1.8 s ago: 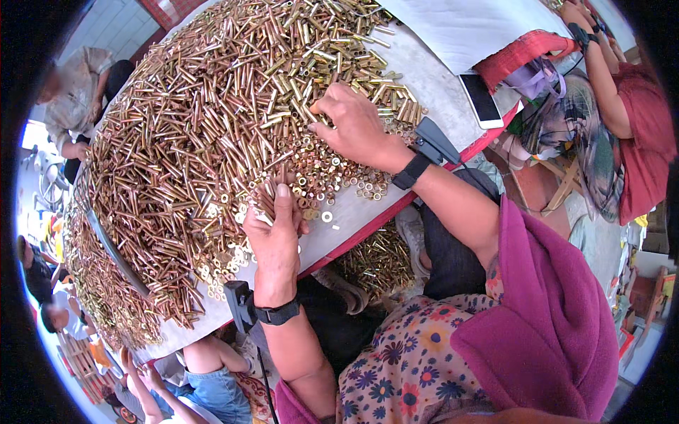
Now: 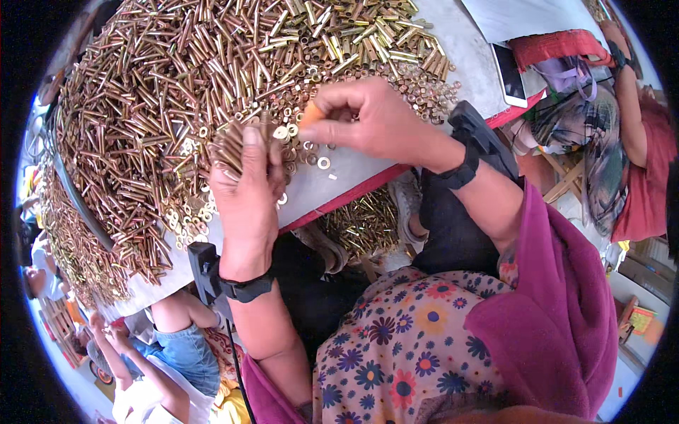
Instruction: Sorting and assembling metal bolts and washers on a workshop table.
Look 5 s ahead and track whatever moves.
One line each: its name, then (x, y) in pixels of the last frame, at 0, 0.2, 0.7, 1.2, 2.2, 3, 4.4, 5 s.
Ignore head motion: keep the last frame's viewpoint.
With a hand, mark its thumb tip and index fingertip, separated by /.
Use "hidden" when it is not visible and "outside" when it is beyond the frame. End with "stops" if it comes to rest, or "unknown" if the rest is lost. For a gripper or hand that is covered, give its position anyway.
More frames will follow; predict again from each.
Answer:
bunch of brass bolts: (233, 146) (228, 150) (254, 150) (267, 149) (289, 132) (297, 130) (306, 124) (304, 124)
flat brass washer: (324, 162) (324, 161) (300, 111) (306, 118) hidden hidden hidden hidden
left hand: (250, 126)/(269, 132) (243, 130)/(263, 137) (275, 129)/(291, 142) (289, 132)/(301, 151) (299, 127)/(290, 120) (310, 129)/(301, 127) (315, 131)/(302, 127) (310, 133)/(295, 126)
right hand: (307, 132)/(312, 129) (334, 166)/(332, 151) (313, 116)/(310, 109) (314, 120)/(319, 123) (355, 146)/(348, 132) (347, 111)/(337, 101) (342, 109)/(342, 101) (327, 96)/(349, 103)

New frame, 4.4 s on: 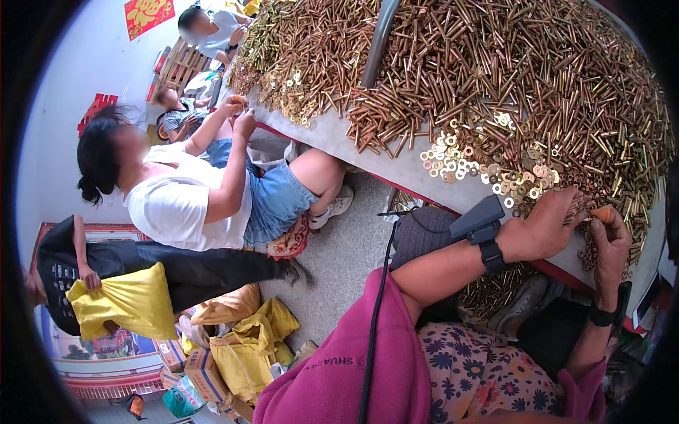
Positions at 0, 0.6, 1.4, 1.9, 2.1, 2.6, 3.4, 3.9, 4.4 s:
bunch of brass bolts: (578, 207) (578, 206) (570, 195) (550, 189) (549, 189) (555, 193) (546, 186) (548, 191) (555, 189)
assembled brass bolt with washer: hidden hidden hidden hidden hidden hidden (553, 211) (553, 251) (553, 251)
brass sleeve tube: hidden hidden hidden hidden hidden hidden hidden (603, 203) (587, 219)
left hand: (578, 216)/(575, 205) (575, 213)/(575, 201) (581, 202)/(581, 189) (568, 197)/(563, 206) (565, 200)/(560, 208) (572, 200)/(564, 214) (559, 187)/(552, 198) (564, 197)/(555, 207) (571, 197)/(564, 207)
right hand: (594, 221)/(594, 216) (594, 205)/(595, 221) (602, 216)/(597, 205) (585, 212)/(584, 196) (581, 207)/(579, 200) (586, 208)/(584, 192) (614, 204)/(619, 197) (606, 212)/(609, 203) (591, 228)/(593, 219)

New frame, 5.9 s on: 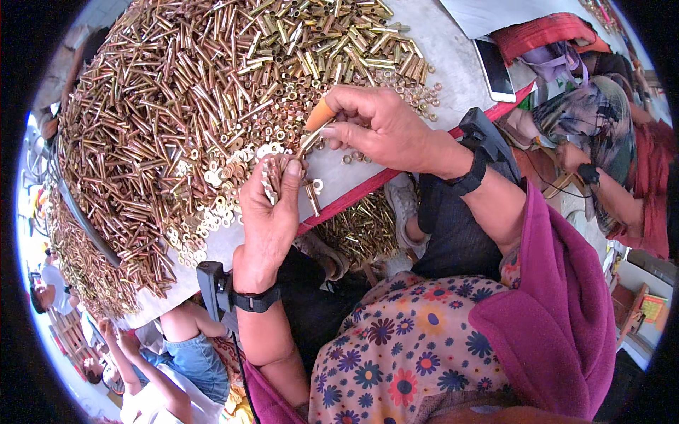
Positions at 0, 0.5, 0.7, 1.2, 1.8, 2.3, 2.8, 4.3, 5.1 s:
bunch of brass bolts: (275, 177) (272, 174) (263, 176) (253, 189) (227, 180) (220, 205) (233, 186) (245, 193) (241, 197)
brass sleeve tube: (313, 138) (303, 153) hidden hidden hidden hidden hidden hidden hidden
left hand: (297, 165)/(300, 171) (295, 154)/(308, 171) (284, 154)/(302, 171) (274, 169)/(275, 171) (241, 161)/(243, 168) (238, 176)/(226, 164) (253, 165)/(265, 176) (257, 169)/(260, 179) (251, 178)/(255, 178)
right hand: (329, 128)/(315, 120) (311, 148)/(302, 133) (302, 162)/(293, 151) (283, 162)/(284, 147) (305, 179)/(316, 168) (304, 183)/(315, 175) (320, 185)/(322, 175) (314, 174)/(316, 166) (300, 154)/(309, 156)

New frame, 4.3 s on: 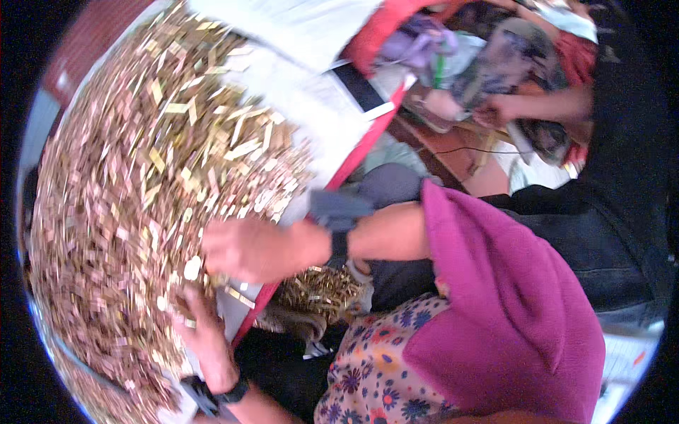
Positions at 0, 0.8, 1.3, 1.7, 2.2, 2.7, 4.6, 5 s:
bunch of brass bolts: (186, 307) (189, 307) (193, 309) (185, 302) (207, 293) (206, 289) (201, 291) (218, 273)
left hand: (185, 285)/(193, 291) (190, 289)/(195, 286) (194, 286)/(198, 288) (191, 280)/(190, 274) (195, 271)/(215, 300) (197, 268)/(210, 289) (205, 265)/(190, 271) (218, 251)/(202, 250)
right hand: (229, 273)/(228, 265) (213, 260)/(222, 258) (203, 258)/(206, 257) (220, 187)/(218, 189) (376, 118)/(374, 112) (464, 132)/(460, 131) (473, 82)/(468, 86) (495, 93)/(496, 88)

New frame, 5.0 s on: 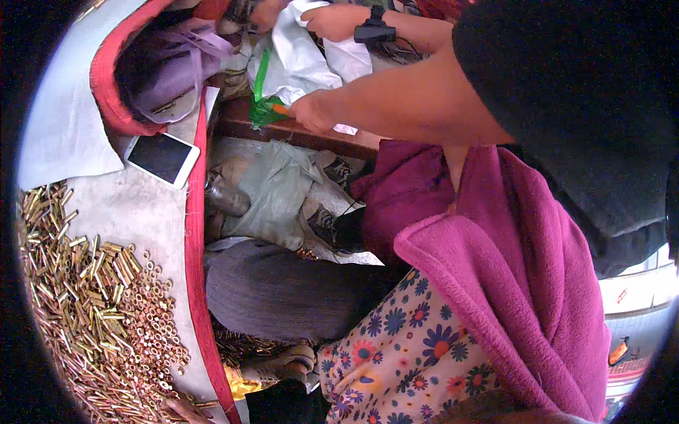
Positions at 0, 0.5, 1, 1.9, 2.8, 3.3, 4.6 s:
bunch of brass bolts: (182, 406) (184, 416) (184, 419) (178, 416) (185, 422) outside (194, 417)
left hand: (167, 396)/(162, 394) (175, 408)/(168, 404) (178, 408)/(180, 408) (170, 403)/(162, 398) (176, 409)/(177, 406) (186, 415)/(191, 415) (190, 402)/(186, 393)
right hand: (328, 37)/(326, 32) (306, 31)/(307, 28) (304, 105)/(311, 101) (347, 80)/(340, 74) (404, 111)/(403, 106) (336, 194)/(335, 188) (512, 224)/(517, 208)

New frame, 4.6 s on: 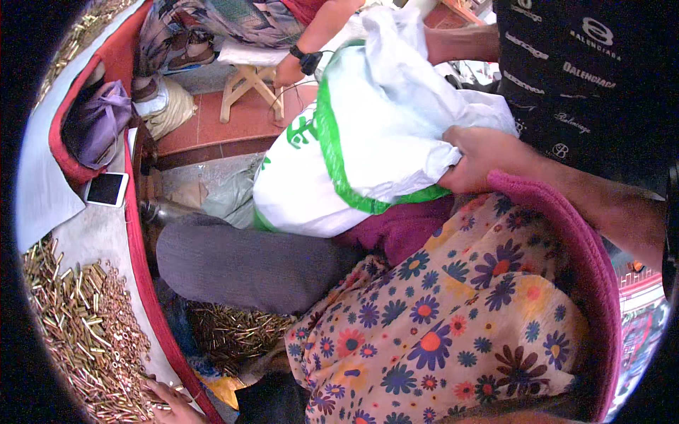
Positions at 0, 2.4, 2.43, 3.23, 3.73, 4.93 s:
bunch of brass bolts: (157, 396) (203, 389) (199, 399) hidden hidden (223, 378)
left hand: (149, 381)/(154, 378) (196, 384)/(187, 377) (195, 386)/(193, 379) (204, 366)/(200, 361) (203, 347)/(212, 350) (225, 367)/(229, 367)
right hand: (434, 173)/(445, 154) (356, 218)/(369, 220) (349, 212)/(363, 215) (322, 76)/(337, 74) outside (354, 185)/(363, 175)

